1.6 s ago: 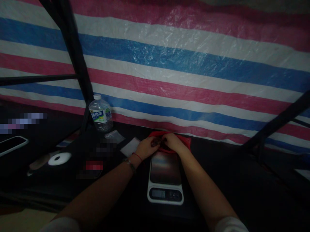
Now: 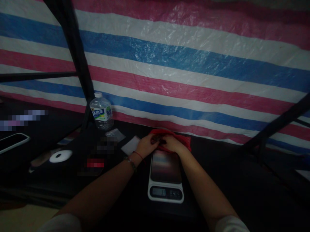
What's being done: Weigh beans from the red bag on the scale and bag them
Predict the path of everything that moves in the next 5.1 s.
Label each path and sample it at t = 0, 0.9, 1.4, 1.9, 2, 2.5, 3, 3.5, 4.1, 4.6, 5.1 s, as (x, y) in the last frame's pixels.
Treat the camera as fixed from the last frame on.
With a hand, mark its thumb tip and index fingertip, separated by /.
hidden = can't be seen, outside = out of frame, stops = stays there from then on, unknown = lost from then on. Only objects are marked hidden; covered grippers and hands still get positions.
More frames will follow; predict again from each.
small clear cup: (157, 139) (158, 140) (157, 140) (158, 140) (158, 142) (167, 161) (168, 162) (168, 162) (168, 162) (167, 161) (167, 146)
small zip bag with beans: (153, 141) (154, 143) (154, 142) (154, 143) (154, 145) (158, 155) (153, 143) (155, 146) (155, 146) (161, 160) (161, 148)
left hand: (158, 143)/(157, 137) (159, 144)/(158, 139) (159, 143)/(158, 138) (159, 145)/(159, 137) (160, 149)/(161, 141) (164, 163)/(169, 148) (157, 145)/(159, 138) (159, 149)/(162, 143) (159, 148)/(162, 144) (168, 169)/(172, 155) (161, 147)/(165, 138)
right hand: (162, 144)/(159, 141) (163, 135)/(160, 135) (162, 137)/(156, 137) (169, 132)/(161, 130) (169, 131)/(162, 129) (164, 142)/(161, 143) (167, 144)/(164, 144) (169, 145)/(169, 143) (173, 140)/(171, 138) (174, 142)/(169, 136) (163, 152)/(165, 140)

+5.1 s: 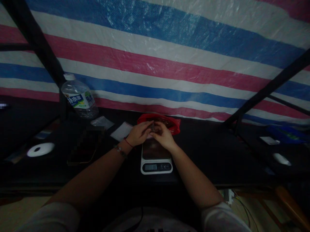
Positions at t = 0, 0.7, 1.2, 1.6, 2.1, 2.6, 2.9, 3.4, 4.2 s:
small clear cup: (156, 129) (155, 128) (156, 130) (155, 130) (155, 129) (150, 124) stops
small zip bag with beans: (150, 131) (151, 130) (151, 132) (150, 129) (148, 130) (144, 125) stops
left hand: (150, 129)/(154, 121) (151, 129)/(154, 118) (152, 134)/(156, 119) (151, 130)/(151, 114) (153, 133)/(153, 122) (149, 128)/(147, 118) (151, 129)/(150, 122) stops
right hand: (152, 134)/(154, 123) (153, 129)/(152, 125) (151, 136)/(151, 127) (152, 133)/(154, 125) (152, 135)/(152, 127) (159, 130)/(157, 128) (159, 129)/(157, 128) (158, 122)/(154, 122) (150, 124)/(147, 121)

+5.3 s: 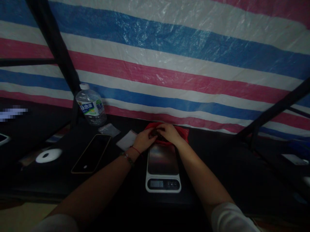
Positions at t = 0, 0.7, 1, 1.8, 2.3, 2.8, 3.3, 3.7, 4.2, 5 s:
small clear cup: (155, 132) (155, 130) (155, 130) (163, 152) stops
small zip bag with beans: (152, 135) (150, 132) (150, 133) (156, 150) (152, 136) (154, 137) (154, 137) (150, 133) (143, 130) (144, 130)
left hand: (156, 136)/(156, 129) (155, 135)/(154, 126) (156, 135)/(155, 126) (160, 158)/(166, 140) (156, 141)/(153, 123) (159, 143)/(156, 123) (157, 142)/(158, 131) (155, 138)/(153, 131) (148, 131)/(146, 127) (149, 132)/(148, 128)
right hand: (159, 130)/(155, 130) (159, 131)/(158, 132) (159, 130)/(158, 131) (164, 129)/(163, 130) (154, 132)/(154, 137) (157, 140)/(154, 141) (158, 137)/(155, 139) (165, 134)/(162, 133) (166, 135)/(163, 136) (167, 152)/(164, 152)

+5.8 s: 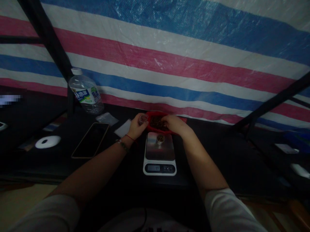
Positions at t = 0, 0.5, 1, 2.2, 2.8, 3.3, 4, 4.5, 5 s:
small clear cup: (160, 140) (160, 140) (163, 133) (159, 127) (158, 125) (159, 140) stops
small zip bag with beans: (142, 119) (147, 122) (150, 126) (150, 127) (144, 131) (150, 122) stops
left hand: (147, 122)/(146, 117) (151, 126)/(151, 120) (155, 132)/(155, 123) (155, 132)/(155, 125) (147, 123)/(155, 118) (146, 121)/(150, 116) (150, 121)/(150, 118) (147, 118)/(146, 118) (147, 118)/(145, 118)
right hand: (167, 123)/(160, 123) (166, 132)/(162, 124) (163, 138)/(161, 128) (161, 133)/(157, 124) (157, 128)/(152, 120) (156, 116)/(152, 117) (156, 118)/(155, 120) stops

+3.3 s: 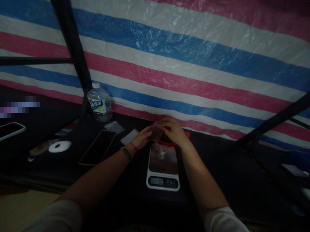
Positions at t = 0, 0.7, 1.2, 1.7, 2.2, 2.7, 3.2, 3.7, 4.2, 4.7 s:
small zip bag with beans: (156, 133) (157, 134) (156, 134) (156, 134) (156, 136) (158, 137) (180, 135) (173, 156) stops
left hand: (153, 132)/(156, 127) (156, 133)/(155, 129) (153, 129)/(151, 128) (153, 129)/(151, 128) (155, 132)/(154, 131) (156, 131)/(157, 132) (153, 130)/(156, 129) (155, 132)/(156, 132) (155, 130)/(156, 133) (156, 131)/(157, 136)
right hand: (162, 128)/(158, 129) (161, 130)/(160, 131) (161, 130)/(159, 131) (161, 130)/(159, 130) (158, 132)/(156, 133) (159, 131)/(157, 132) (184, 128)/(185, 129) (181, 141)/(181, 143) (184, 138)/(185, 143) (180, 143)/(183, 152)

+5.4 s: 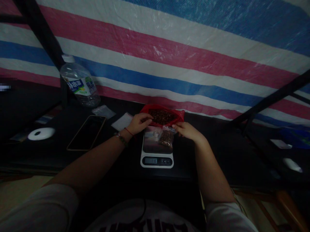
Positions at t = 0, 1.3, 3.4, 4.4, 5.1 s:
small clear cup: (157, 135) (156, 134) (155, 136) (175, 121) (179, 122)
small zip bag with beans: (167, 137) (165, 141) hidden (205, 144) (205, 144)
empty clear zip bag: (122, 122) (122, 122) (125, 126) (157, 136) (158, 138)
left hand: (152, 121)/(153, 120) (158, 138)/(162, 126) (122, 134)/(120, 135) (144, 126)/(148, 127) (148, 127)/(149, 127)
right hand: (173, 126)/(173, 131) (172, 132)/(174, 136) (188, 141)/(181, 129) (173, 125)/(172, 115) (175, 124)/(176, 116)

